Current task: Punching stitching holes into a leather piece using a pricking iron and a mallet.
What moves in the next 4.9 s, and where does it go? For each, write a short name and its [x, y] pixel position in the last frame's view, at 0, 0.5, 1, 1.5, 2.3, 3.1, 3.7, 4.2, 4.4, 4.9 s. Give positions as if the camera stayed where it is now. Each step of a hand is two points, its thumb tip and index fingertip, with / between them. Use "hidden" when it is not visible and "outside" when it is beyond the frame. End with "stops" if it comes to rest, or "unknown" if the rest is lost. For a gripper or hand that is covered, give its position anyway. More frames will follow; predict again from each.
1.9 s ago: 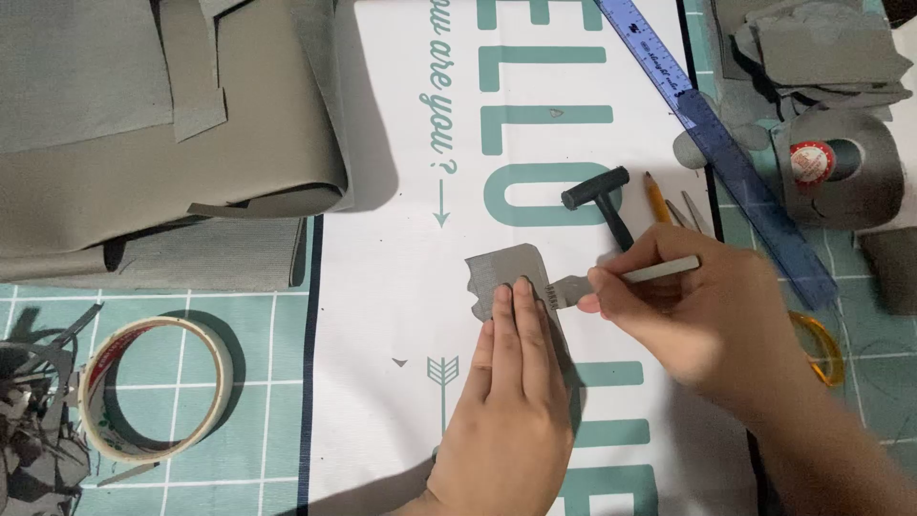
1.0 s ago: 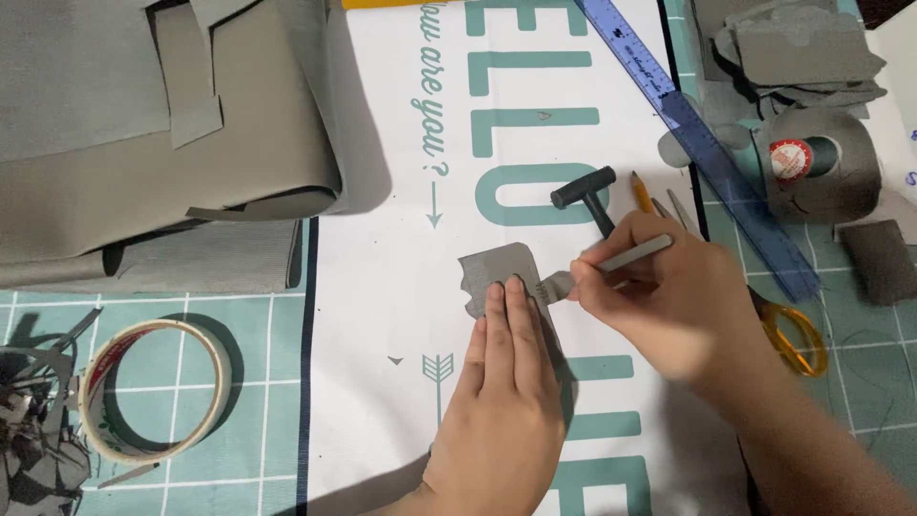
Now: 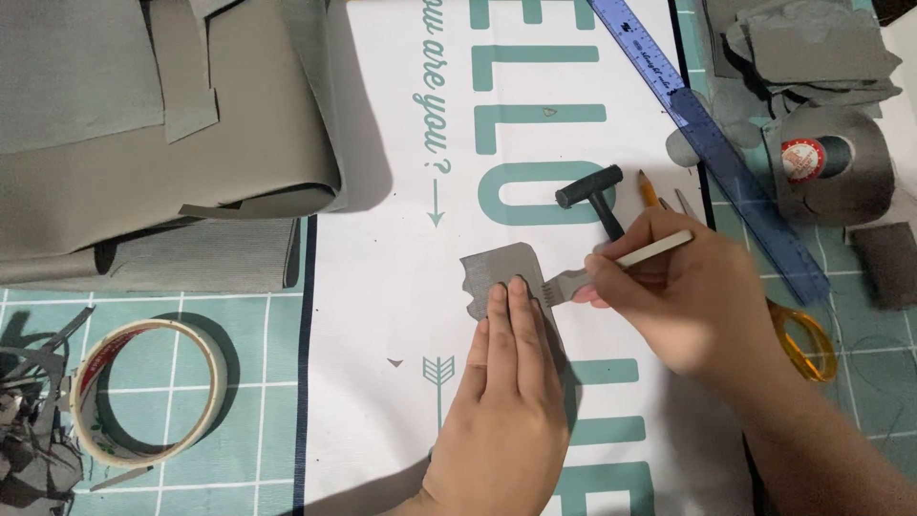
metal pricking iron: [620, 264] [613, 271] [594, 282] [594, 266] [571, 283] [568, 287] [565, 288] [565, 286] [567, 285] [573, 279]
small black mallet: [609, 221] [609, 221] [609, 221] [609, 221] [634, 242] [705, 161] [693, 256] [709, 239] [708, 235] [746, 245]
left hand: [533, 371]/[532, 303] [537, 370]/[533, 299] [556, 379]/[540, 304] [612, 298]/[622, 259] [584, 300]/[572, 296] [582, 300]/[576, 293] [580, 306]/[584, 291] [579, 304]/[580, 298] [581, 307]/[580, 301] [582, 302]/[582, 293]
right hand: [590, 261]/[609, 272] [583, 280]/[601, 277] [567, 295]/[575, 300] [553, 279]/[566, 276] [622, 287]/[679, 286] [780, 216]/[751, 199] [799, 261]/[808, 322] [833, 264]/[780, 233] [825, 251]/[782, 251] [785, 366]/[769, 300]

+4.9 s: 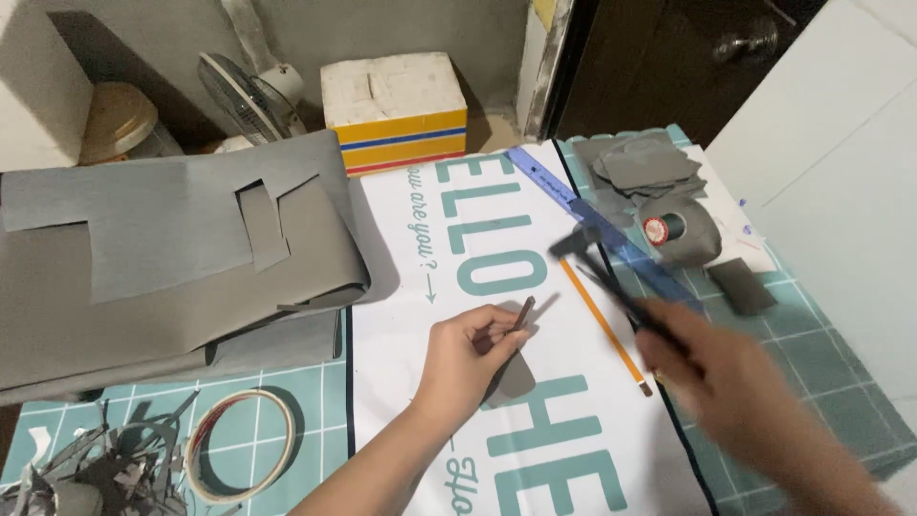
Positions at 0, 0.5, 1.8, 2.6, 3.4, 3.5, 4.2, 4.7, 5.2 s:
small black mallet: [610, 285] [581, 322] [681, 297] [586, 308] [588, 311] [703, 295] [613, 304] [578, 352] [578, 352]
right hand: [644, 348]/[633, 315] [633, 388]/[608, 339] [742, 387]/[733, 337] [634, 414]/[624, 342] [654, 380]/[623, 333] [747, 376]/[740, 332] [652, 364]/[647, 337] [603, 337]/[625, 341] [608, 314]/[634, 310]

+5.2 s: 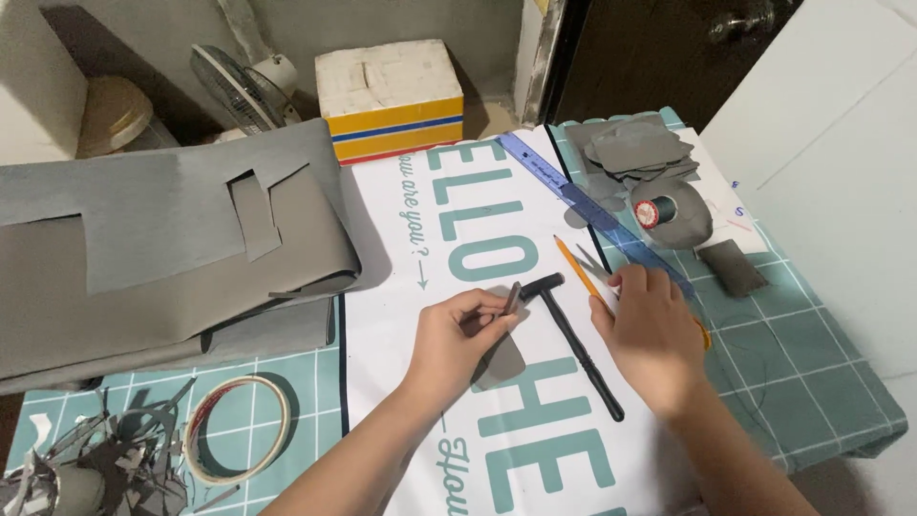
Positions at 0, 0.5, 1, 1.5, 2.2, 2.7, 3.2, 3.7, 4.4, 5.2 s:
orange pencil: [592, 290] [613, 294] [620, 303] [721, 300] [797, 323] [803, 343] [803, 343] [808, 359] [809, 327] [786, 322]
yellow-handled scissors: [642, 307] [631, 309] [617, 334] [701, 368] [792, 376] [793, 369] [794, 369] [794, 369] [794, 369] [805, 372]
small dark grey leather rectangle: [731, 267] [731, 267] [731, 267] [731, 267] [731, 267] [731, 267] [731, 267] [722, 259] [725, 218] [725, 218]
right hand: [598, 295]/[624, 291] [608, 297]/[626, 296] [597, 314]/[611, 302] [664, 325]/[665, 319] [785, 327]/[791, 322] [786, 322]/[784, 321] [771, 277]/[773, 281] [718, 274]/[743, 270] [777, 300]/[792, 303] [788, 416]/[826, 398]

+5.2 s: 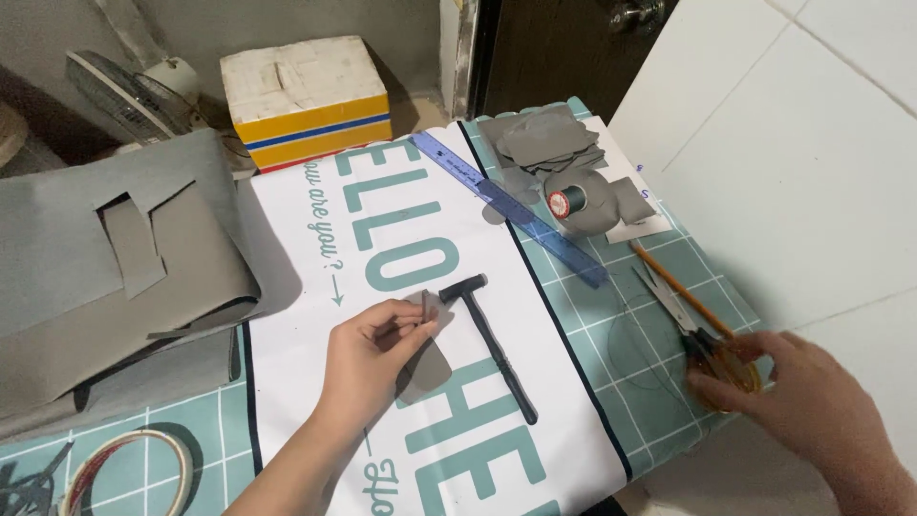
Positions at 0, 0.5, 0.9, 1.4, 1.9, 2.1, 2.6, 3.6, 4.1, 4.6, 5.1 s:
small black mallet: [487, 335] [487, 335] [487, 335] [533, 279] [490, 294] [489, 298] [522, 258] [552, 254] [524, 296] [483, 304] [490, 278]
yellow-handled scissors: [698, 343] [683, 338] [614, 345] stops
right hand: [694, 382]/[725, 360] [699, 374]/[705, 376] [536, 366]/[551, 354] [584, 332]/[561, 289] [589, 363]/[540, 298] [577, 357]/[531, 294] [604, 328]/[575, 282] [628, 325]/[599, 271] [560, 353]/[546, 359] [548, 358]/[510, 310] [515, 380]/[500, 314]

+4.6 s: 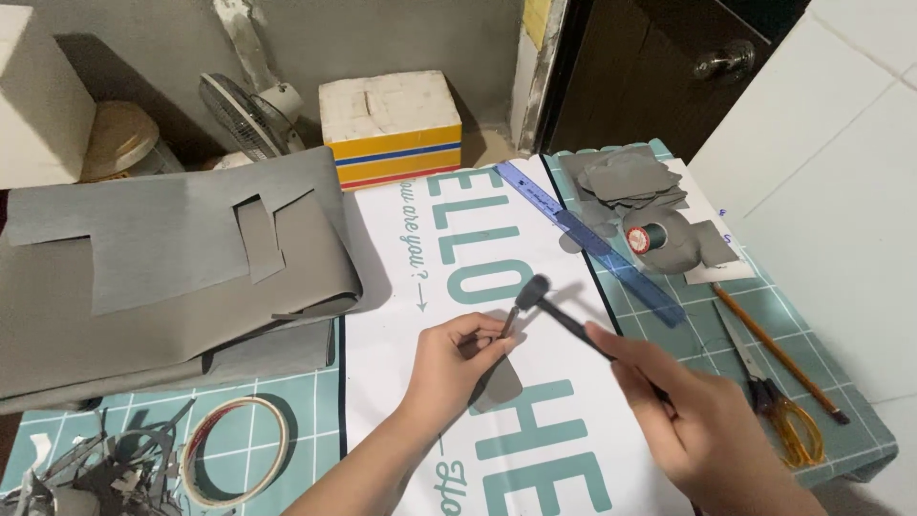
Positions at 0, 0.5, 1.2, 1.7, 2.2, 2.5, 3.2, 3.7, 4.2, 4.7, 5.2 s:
small black mallet: [570, 324] [580, 300] [566, 329] [566, 324] [570, 322] [566, 327] [560, 330] [584, 316] [572, 322] [659, 306] [711, 325]
right hand: [629, 385]/[594, 333] [598, 400]/[582, 336] [621, 386]/[590, 338] [617, 375]/[592, 330] [631, 383]/[604, 332] [619, 385]/[592, 335] [629, 389]/[599, 336] [641, 384]/[615, 329] [655, 402]/[632, 336] [686, 374]/[674, 325] [687, 381]/[672, 328]

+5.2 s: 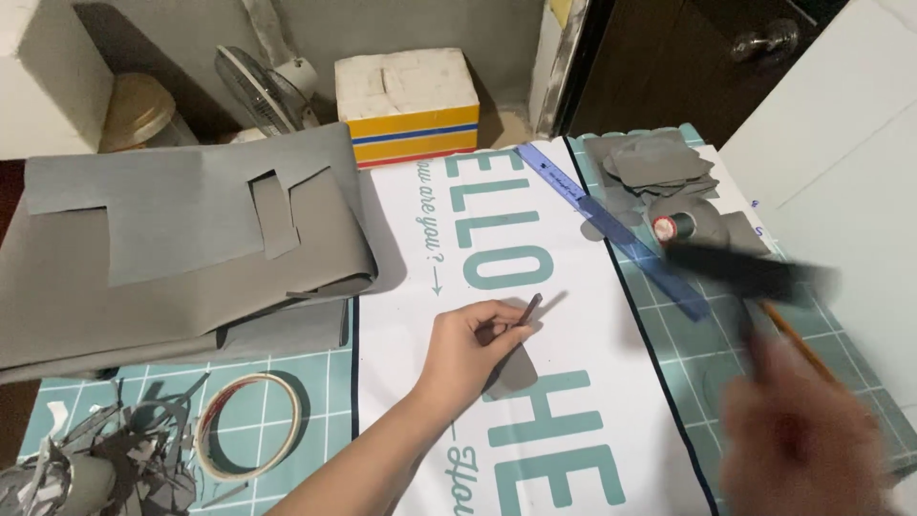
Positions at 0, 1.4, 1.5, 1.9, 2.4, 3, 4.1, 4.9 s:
metal pricking iron: [524, 317] [545, 307] [551, 308] [572, 312] [563, 323] [561, 324] [524, 334] [528, 333]
small black mallet: [754, 327] [589, 290] [589, 290] [589, 290] [589, 290] [589, 290] [589, 290] [592, 335]
left hand: [535, 331]/[534, 324] [498, 374]/[504, 341] [508, 383]/[505, 336] [518, 388]/[509, 344] [518, 389]/[508, 349] [517, 388]/[507, 349] [538, 354]/[527, 321] [538, 346]/[531, 347]
right hand: [722, 384]/[708, 328] [533, 312]/[534, 318] [537, 307]/[537, 321] [567, 307]/[563, 312] [553, 321]/[557, 323] [552, 322]/[557, 324] [532, 346]/[555, 311] [653, 396]/[625, 343]

